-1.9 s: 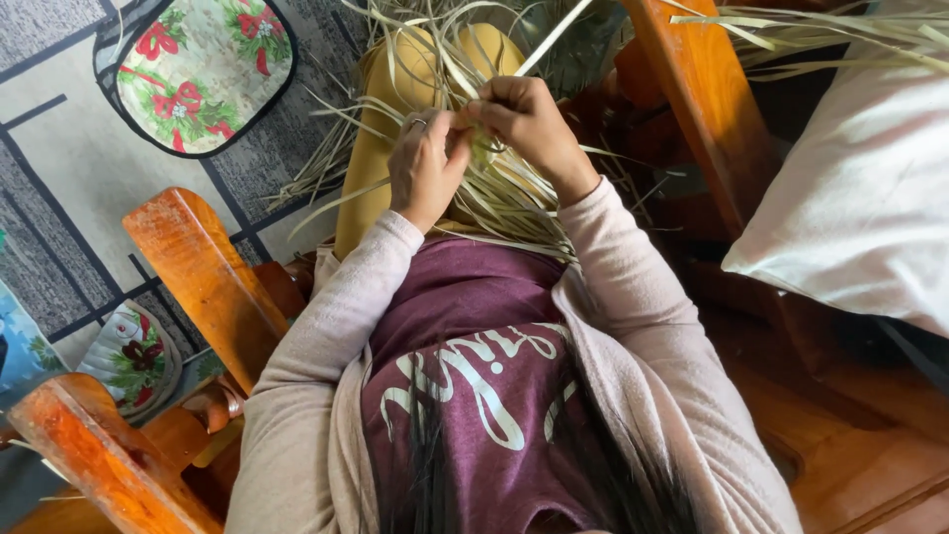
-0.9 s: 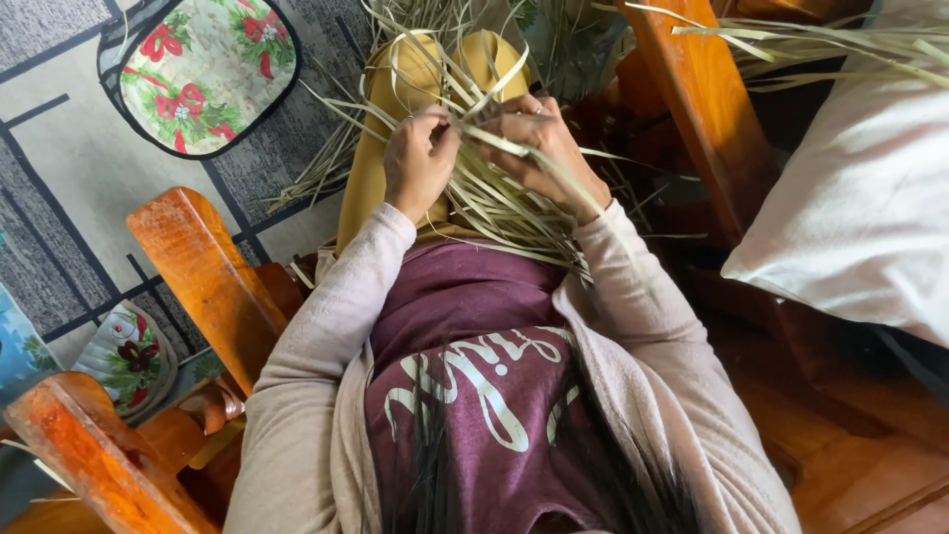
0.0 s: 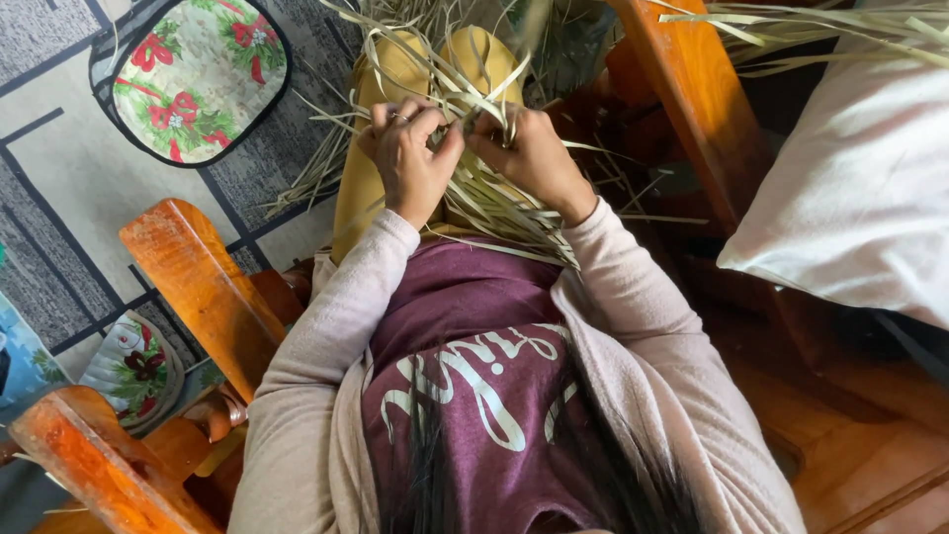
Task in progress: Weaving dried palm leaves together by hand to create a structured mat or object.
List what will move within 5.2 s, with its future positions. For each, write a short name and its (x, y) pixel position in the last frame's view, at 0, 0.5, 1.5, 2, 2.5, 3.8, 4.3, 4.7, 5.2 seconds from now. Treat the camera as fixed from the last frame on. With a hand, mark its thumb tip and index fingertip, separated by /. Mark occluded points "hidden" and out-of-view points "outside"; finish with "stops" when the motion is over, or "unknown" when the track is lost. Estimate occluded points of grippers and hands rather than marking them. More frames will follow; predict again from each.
partly woven palm leaf mat: (472, 160) (480, 166) (476, 156) (483, 147) (477, 154) (486, 151) (479, 150) (480, 151) (498, 157)
left hand: (455, 128)/(447, 132) (464, 127)/(453, 130) (467, 113)/(455, 112) (460, 112)/(451, 117) (460, 109)/(446, 114) (474, 102)/(452, 118) (472, 102)/(459, 123) (466, 108)/(455, 131) (492, 111)/(462, 134)
right hand: (469, 145)/(474, 139) (475, 141)/(475, 137) (456, 103)/(476, 111) (491, 113)/(501, 104) (471, 137)/(480, 140) (445, 60)/(467, 66) (495, 100)/(501, 107) (482, 130)/(506, 131) (475, 92)/(497, 106)

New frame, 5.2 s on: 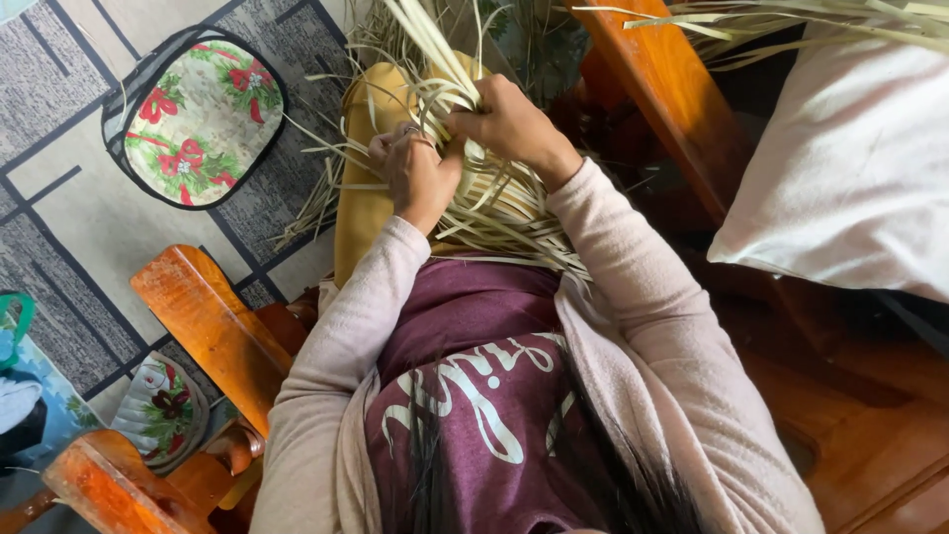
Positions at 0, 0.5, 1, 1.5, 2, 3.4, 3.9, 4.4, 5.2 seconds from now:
partly woven palm leaf mat: (474, 178) (478, 176) (455, 170) (464, 174) (473, 175) (451, 168) (441, 177) (432, 178) (439, 184)
left hand: (466, 135)/(440, 159) (465, 139)/(443, 156) (443, 125)/(444, 137) (445, 130)/(440, 125) (469, 131)/(450, 126) (446, 119)/(428, 146) (446, 123)/(437, 137) (351, 27)/(354, 34) (384, 185)/(379, 190)
right hand: (442, 121)/(465, 132) (428, 111)/(450, 111) (456, 119)/(459, 125) (470, 141)/(481, 132) (460, 121)/(483, 134) unknown

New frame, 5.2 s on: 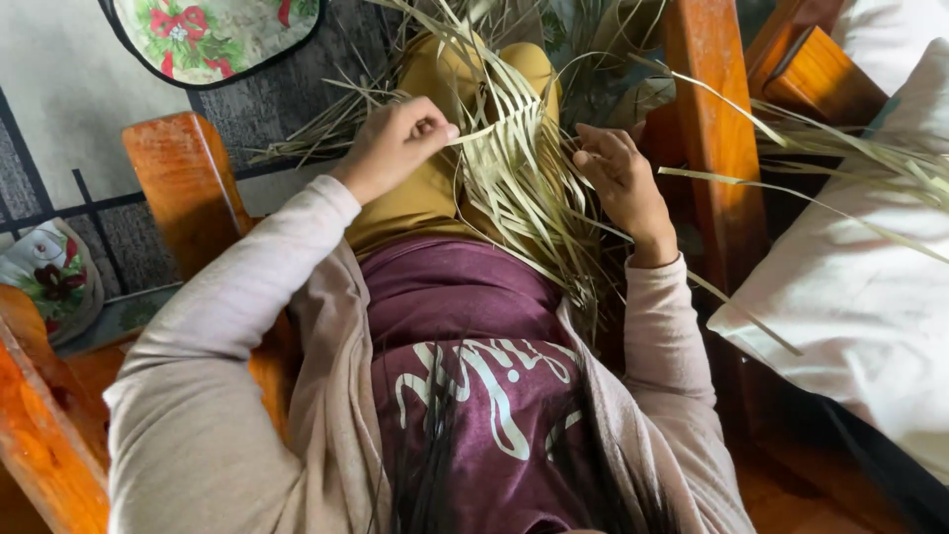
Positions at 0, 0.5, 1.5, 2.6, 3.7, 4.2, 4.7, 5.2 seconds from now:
partly woven palm leaf mat: (507, 156) (504, 152) (500, 142) (497, 161) (497, 171) (508, 170) (506, 171) (512, 133)
left hand: (454, 134)/(445, 137) (467, 142)/(463, 139) outside (480, 129)/(460, 141) (475, 136)/(475, 135) (489, 146)/(476, 147) (491, 143)/(488, 141) (478, 130)/(478, 136)
right hand: (577, 156)/(578, 127) (484, 85)/(490, 78) (499, 124)/(506, 120) (463, 87)/(491, 113) (511, 127)/(504, 141) (499, 108)/(493, 128) (500, 108)/(508, 130) (481, 162)/(501, 171)

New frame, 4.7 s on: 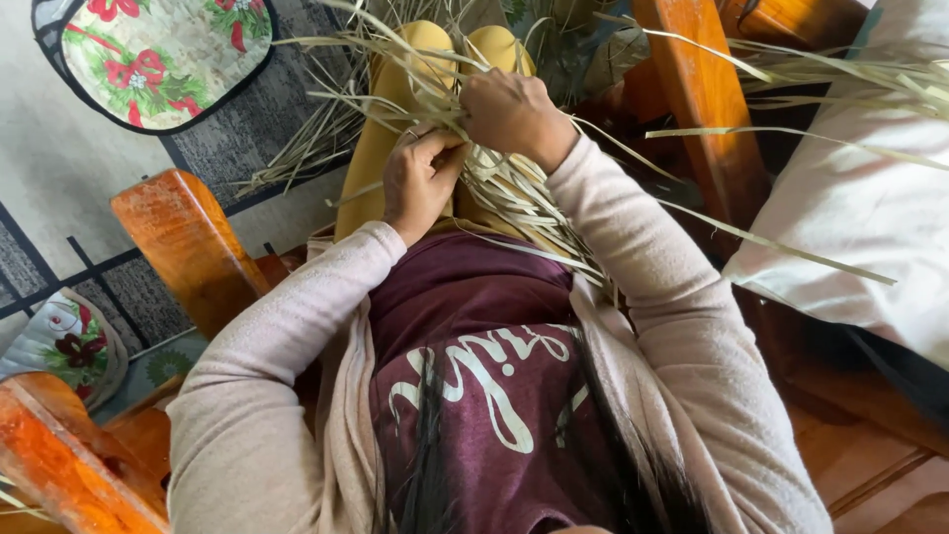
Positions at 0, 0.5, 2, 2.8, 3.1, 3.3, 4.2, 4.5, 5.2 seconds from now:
partly woven palm leaf mat: (489, 171) (489, 132) (492, 165) (479, 146) (482, 149) (480, 148) (481, 156) (490, 161) (492, 112)
left hand: (469, 147)/(466, 146) (453, 134)/(455, 140) (478, 143)/(469, 134) (459, 132)/(453, 138) (466, 134)/(459, 133) (466, 136)/(452, 135) (464, 128)/(452, 137) (485, 146)/(467, 150) (470, 39)/(471, 46)
right hand: (471, 107)/(484, 128) (463, 168)/(485, 173) (463, 114)/(480, 119) (471, 174)/(484, 166) (469, 146)/(469, 146) (478, 154)/(500, 157) (477, 146)/(498, 162) (474, 118)/(472, 107) (515, 192)/(508, 148)

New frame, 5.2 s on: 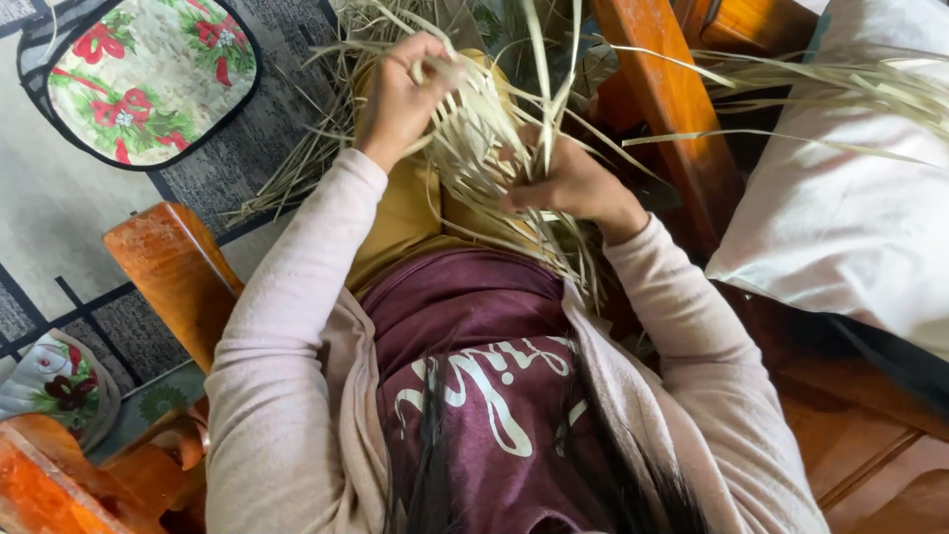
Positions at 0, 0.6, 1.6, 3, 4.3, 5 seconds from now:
partly woven palm leaf mat: (474, 131) (481, 140) (485, 148) (488, 161) stops
long dried palm leaf strip: (774, 135) (774, 135) (774, 135) (812, 130) (382, 112) (348, 110)
left hand: (450, 64)/(451, 70) (356, 59)/(393, 106) (458, 131)/(418, 99) (397, 139)/(422, 126) (309, 8)/outside outside
right hand: (501, 204)/(491, 163) (602, 182)/(583, 221) (524, 235)/(546, 174) (828, 115)/(819, 114) (490, 275)/(477, 269) (511, 266)/(498, 273)

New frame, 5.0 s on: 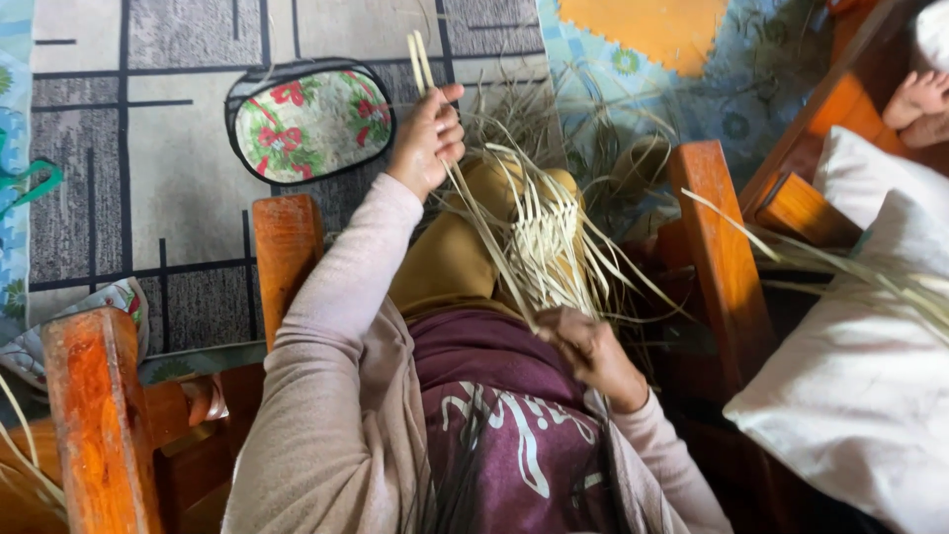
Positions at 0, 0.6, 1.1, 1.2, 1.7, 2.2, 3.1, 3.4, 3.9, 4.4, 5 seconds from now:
long dried palm leaf strip: (461, 185) (543, 183) (520, 213) (515, 213) (505, 204) (412, 182) (453, 156) (438, 121) (545, 184) (553, 210) (548, 216)
left hand: (436, 88)/(463, 92) (550, 189)/(538, 218) (531, 220)/(508, 231) (526, 221)/(510, 235) (514, 218)/(500, 227) (332, 216)/(318, 236) (454, 138)/(472, 138) (355, 116)/(368, 112) (563, 205)/(560, 203) (551, 211)/(546, 219) (545, 218)/(541, 213)
right hand: (552, 332)/(540, 333) (570, 193)/(567, 191) (532, 219)/(528, 213) (537, 211)/(529, 211) (517, 215)/(513, 205) (532, 156)/(529, 150) (500, 167)/(484, 158) (583, 149)/(578, 132) (576, 203)/(571, 183) (581, 206)/(579, 206) (575, 207)/(574, 207)

